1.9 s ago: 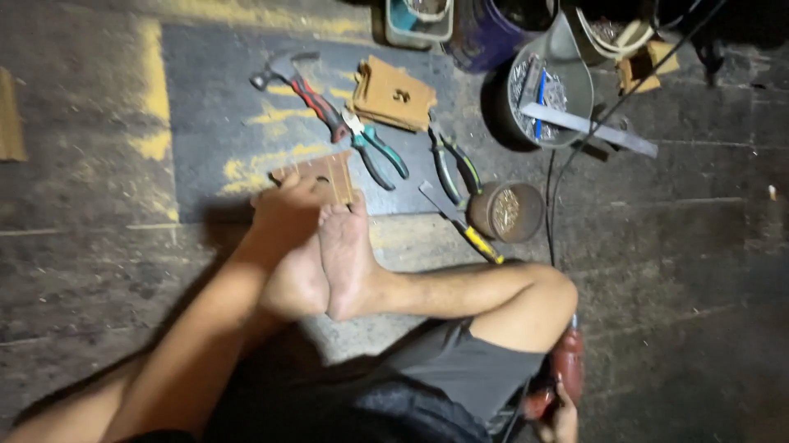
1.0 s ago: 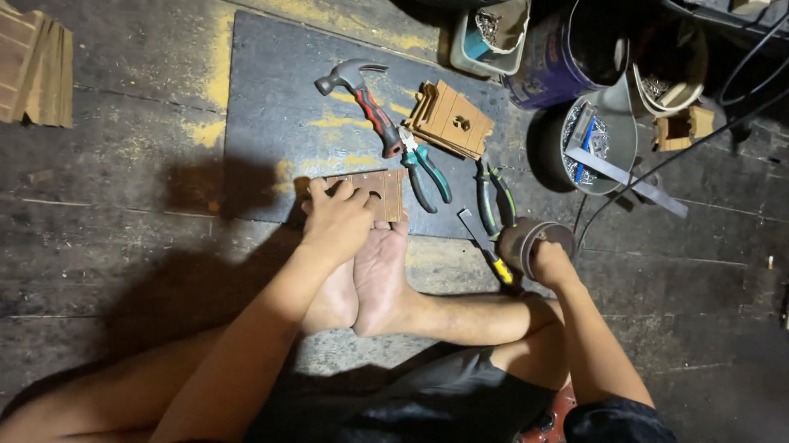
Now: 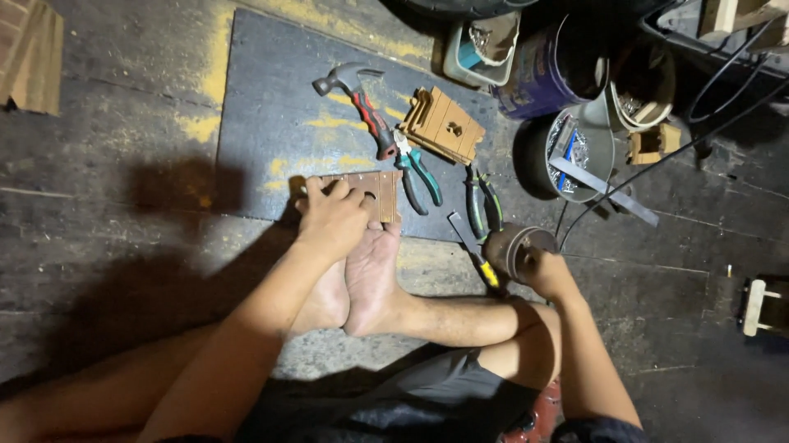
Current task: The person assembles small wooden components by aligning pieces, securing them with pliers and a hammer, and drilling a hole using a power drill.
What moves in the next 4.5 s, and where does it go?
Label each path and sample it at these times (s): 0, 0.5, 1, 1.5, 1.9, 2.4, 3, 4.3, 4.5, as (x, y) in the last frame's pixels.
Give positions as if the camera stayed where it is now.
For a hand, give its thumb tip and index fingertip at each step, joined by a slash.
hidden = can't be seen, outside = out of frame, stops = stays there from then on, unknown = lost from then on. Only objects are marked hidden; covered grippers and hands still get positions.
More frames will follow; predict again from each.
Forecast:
claw hammer with red and black handle: (364, 106) (364, 106) (364, 106) (364, 106) (364, 106) (364, 106) (364, 106) (443, 167) (467, 237)
right hand: (516, 270)/(524, 261) (514, 254)/(517, 257) (529, 265)/(533, 254) (526, 256)/(528, 240) (411, 224)/(408, 217) (403, 216)/(406, 210) (396, 221)/(398, 199) (431, 194)/(448, 143) (457, 263)/(476, 225)

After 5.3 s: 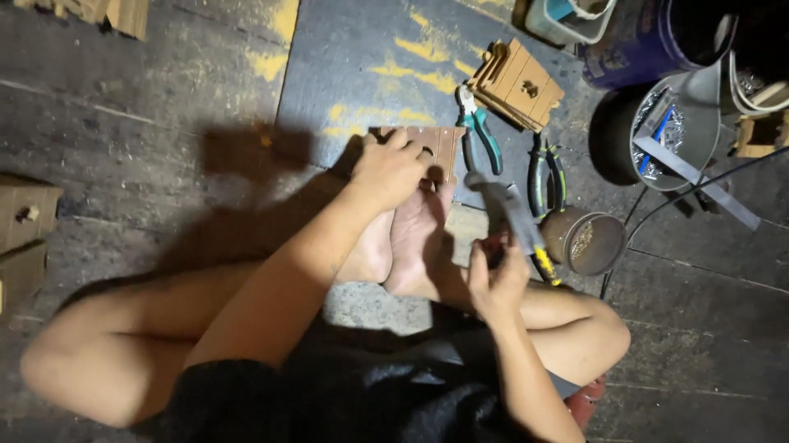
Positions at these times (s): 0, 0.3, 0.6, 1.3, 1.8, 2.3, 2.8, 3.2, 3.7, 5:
claw hammer with red and black handle: (501, 219) (481, 214) (480, 212) (490, 216) (476, 214) (471, 208) (458, 208) (496, 243) (501, 254) (501, 254)
left hand: (425, 164)/(427, 162) (423, 164)/(425, 161) (423, 165)/(426, 164) (421, 162)/(424, 160) (423, 164)/(428, 161) (420, 165)/(427, 159) (420, 166)/(427, 158) (389, 178)/(413, 152) (383, 171)/(385, 149) (389, 164)/(386, 158)
right hand: (478, 246)/(489, 240) (470, 241)/(482, 232) (462, 243)/(478, 227) (469, 247)/(482, 240) (459, 248)/(469, 227) (462, 234)/(469, 213) (465, 237)/(471, 209) (496, 256)/(505, 230) (578, 250)/(576, 239) (579, 239)/(584, 229)

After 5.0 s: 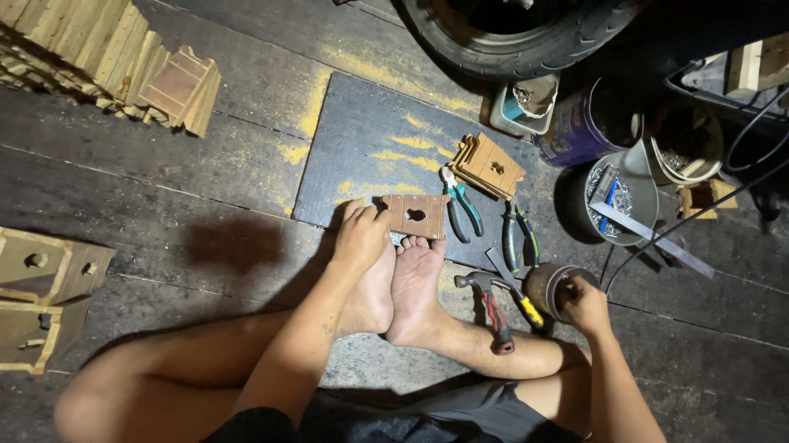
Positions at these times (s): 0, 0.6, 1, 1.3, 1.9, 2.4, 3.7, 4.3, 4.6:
wooden box assembly with keyhole cutouts: (409, 215) (411, 216) (411, 214) (410, 214) (408, 216) (409, 216) (392, 204) (404, 215) (404, 215)
right hand: (560, 293)/(563, 284) (562, 272)/(566, 270) (575, 288)/(577, 280) (558, 292)/(562, 291) (560, 295)/(561, 278) (515, 244)/(524, 245) (400, 231)/(407, 227) (470, 325)/(497, 305) (491, 319)/(495, 310)

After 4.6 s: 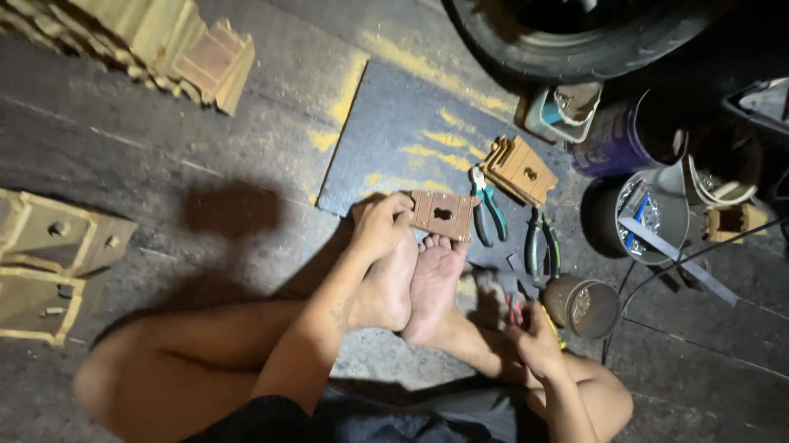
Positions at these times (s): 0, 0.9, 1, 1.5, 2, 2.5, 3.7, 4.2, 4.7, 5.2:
wooden box assembly with keyhole cutouts: (436, 214) (438, 213) (438, 213) (437, 210) (440, 211) (440, 212) (432, 213) (435, 193) (511, 240) (494, 238)
claw hammer with red and black handle: (512, 304) (448, 245) (463, 248) (463, 241) (470, 250) (456, 241) (490, 285) stops
teal-handled cutting pliers: (486, 203) (486, 203) (486, 203) (486, 203) (486, 203) (486, 203) (486, 203) (479, 198) (496, 210) (515, 291)
left hand: (408, 214)/(415, 208) (407, 220)/(411, 208) (404, 222)/(410, 208) (407, 215)/(408, 210) (412, 221)/(410, 207) (418, 221)/(417, 192) (415, 221)/(418, 214) (447, 228)/(450, 179) (530, 311)/(547, 287) (538, 356)/(541, 297)
right hand: (511, 326)/(516, 317) (446, 272)/(450, 243) (453, 285)/(465, 258) (456, 279)/(470, 254) (458, 283)/(470, 261) (451, 271)/(455, 243) (492, 292)/(499, 284) (473, 232)/(488, 203) (503, 235)/(501, 233) (503, 328)/(506, 310)

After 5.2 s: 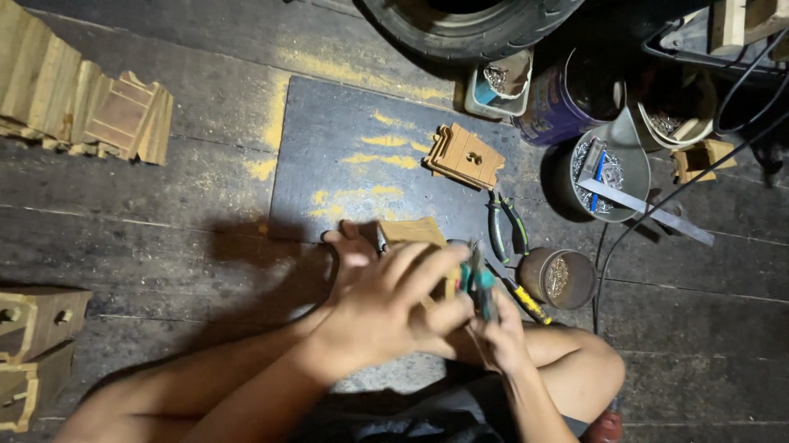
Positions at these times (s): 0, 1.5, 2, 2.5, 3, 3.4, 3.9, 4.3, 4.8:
wooden box assembly with keyhole cutouts: (414, 244) (386, 243) (393, 211) (400, 213) stops
teal-handled cutting pliers: (478, 281) (480, 294) (487, 240) (483, 267) stops
dark red power drill: (605, 426) (605, 426) (605, 426) (605, 426) (713, 429) (690, 307) (554, 241) stops
left hand: (483, 352)/(459, 298) (398, 266)/(400, 252) (376, 234)/(377, 229) (377, 236)/(388, 195) (372, 233)/(378, 194) (375, 238)/(376, 199) (376, 239)/(376, 201) (374, 240)/(375, 204) (371, 244)/(376, 205)
right hand: (472, 321)/(474, 301) (482, 306)/(478, 301) (483, 276)/(497, 256) (456, 217)/(414, 234) (447, 226)/(406, 248) (588, 306)/(617, 273) (506, 281)/(503, 203) (497, 277)/(498, 203) (491, 280)/(492, 206)

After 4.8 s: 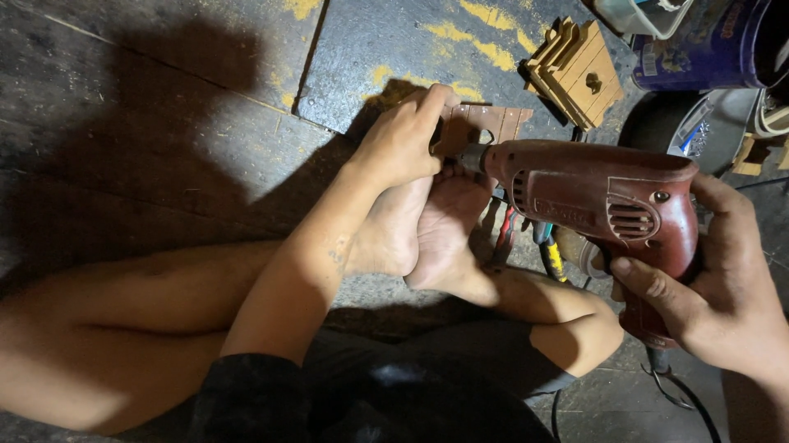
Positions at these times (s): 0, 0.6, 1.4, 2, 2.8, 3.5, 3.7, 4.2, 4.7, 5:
dark red power drill: (604, 201) (609, 200) (609, 198) (604, 194) (619, 191) (611, 192) (596, 194) (569, 187) (717, 306) (734, 416)
left hand: (425, 159)/(452, 109) (423, 161)/(449, 112) (425, 160)/(451, 111) (438, 155)/(451, 113) (426, 155)/(451, 111) (425, 155)/(451, 112) (430, 152)/(449, 114) (410, 152)/(448, 104) (451, 146)/(455, 107) (446, 156)/(451, 117)
right hand: (625, 271)/(675, 176) (622, 271)/(674, 176) (619, 272)/(669, 177) (606, 278)/(662, 180) (613, 260)/(669, 174) (600, 268)/(657, 186) (591, 267)/(634, 188) (583, 275)/(648, 187) (755, 347)/(727, 322) (546, 173)/(503, 183)

